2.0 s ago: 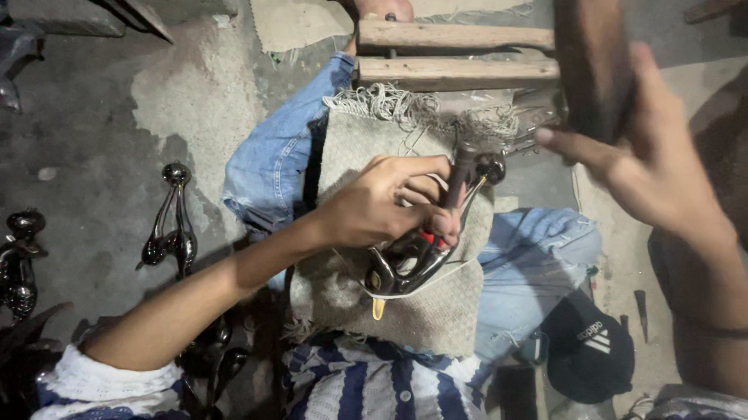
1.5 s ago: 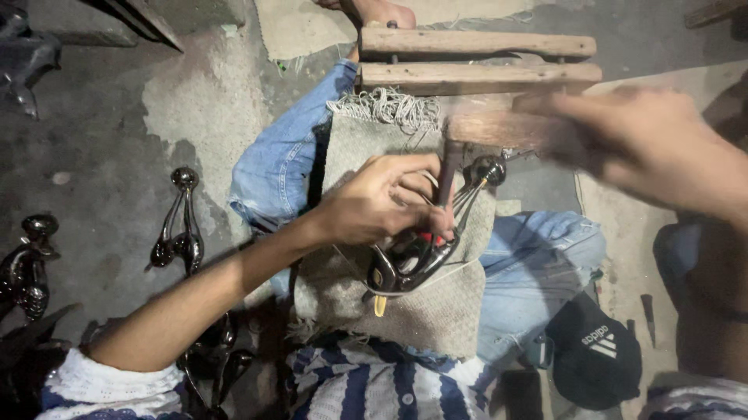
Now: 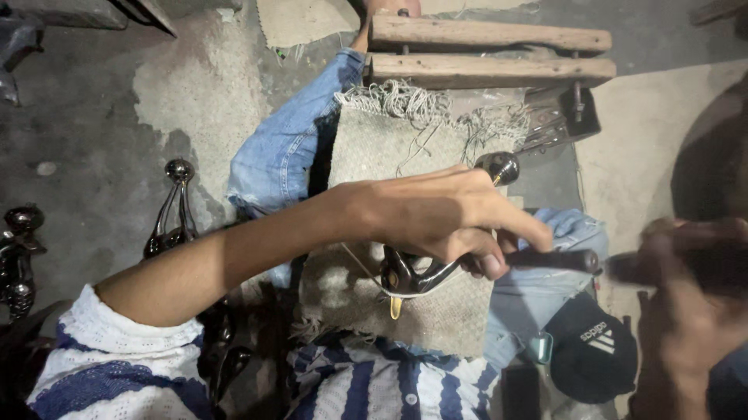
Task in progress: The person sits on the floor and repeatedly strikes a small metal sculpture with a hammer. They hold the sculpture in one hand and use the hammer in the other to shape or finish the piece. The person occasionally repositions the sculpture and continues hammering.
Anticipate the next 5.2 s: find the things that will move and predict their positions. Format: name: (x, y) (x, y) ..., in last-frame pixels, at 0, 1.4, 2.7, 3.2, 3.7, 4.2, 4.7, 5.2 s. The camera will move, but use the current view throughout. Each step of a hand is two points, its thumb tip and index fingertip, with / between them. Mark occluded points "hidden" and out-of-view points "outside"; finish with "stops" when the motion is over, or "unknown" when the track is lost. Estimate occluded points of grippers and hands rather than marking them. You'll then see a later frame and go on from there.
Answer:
wooden mallet block: (684, 259) (700, 234) (665, 119) (651, 55) (667, 127) (664, 220) (655, 249) (679, 263)
dark metal chisel: (543, 260) (512, 245) (486, 193) (466, 187) (456, 172) (519, 227) (533, 243) (535, 271)
left hand: (474, 228)/(541, 254) (468, 242)/(505, 255) (463, 232)/(479, 222) (452, 233)/(462, 213) (450, 218)/(471, 195) (478, 243)/(521, 231) (484, 240)/(530, 238) (494, 266)/(536, 269)
right hand: (646, 247)/(673, 241) (658, 255)/(698, 205) (624, 181)/(606, 103) (612, 136)/(563, 80) (590, 185)/(611, 107) (613, 251)/(658, 208) (628, 263)/(657, 222) (633, 274)/(658, 252)

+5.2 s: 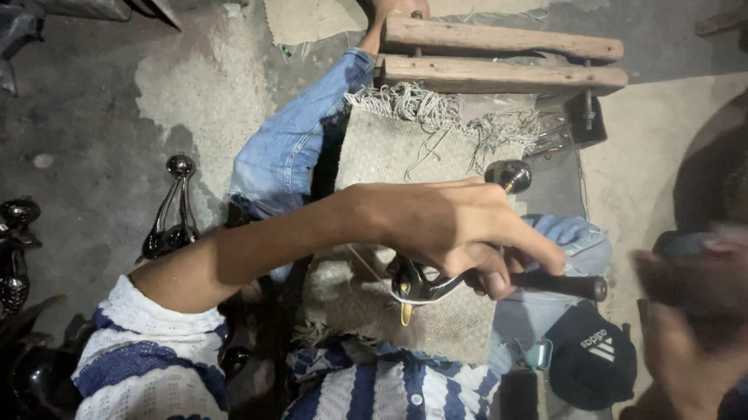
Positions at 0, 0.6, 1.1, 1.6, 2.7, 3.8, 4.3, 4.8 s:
wooden mallet block: (695, 278) (647, 296) (672, 190) (601, 104) (663, 197) outside (713, 132) (695, 121)
dark metal chisel: (552, 283) (533, 278) (475, 193) (474, 190) (508, 195) (505, 220) (495, 208) (481, 199)
metal bird sculpture with gold beak: (453, 271) (453, 271) (457, 256) (461, 257) (458, 256) (454, 250) stops
left hand: (508, 277)/(552, 281) (488, 267)/(533, 277) (463, 232)/(478, 216) (462, 228)/(474, 215) (481, 236)/(505, 223) (480, 243)/(502, 242) (476, 239)/(500, 230) (465, 233)/(483, 224)
right hand: (647, 287)/(673, 266) (631, 280)/(667, 238) (623, 228)/(664, 160) (567, 147)/(563, 79) (617, 231)/(652, 182) (659, 211)/(736, 127) (644, 188)/(714, 82) (615, 179)/(679, 85)

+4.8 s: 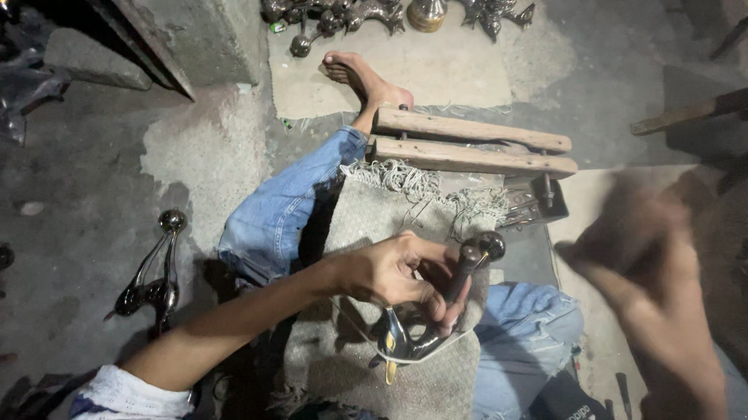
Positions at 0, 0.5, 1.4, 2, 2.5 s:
wooden mallet block: (631, 222) (552, 214) (600, 316) (643, 359) (633, 348)
dark metal chisel: (457, 280) (448, 272) (477, 322) (509, 342) (512, 363)
metal bird sculpture with gold beak: (435, 327) (439, 328) (431, 350) (425, 358) (421, 355)
left hand: (443, 312)/(460, 304) (440, 303)/(446, 292) (452, 353)/(480, 343) (464, 340)/(507, 334) (464, 342)/(518, 360)
right hand: (574, 266)/(614, 191) (528, 254)/(516, 189) (548, 351)/(583, 291) (646, 360)/(638, 359) (598, 348)/(615, 344)

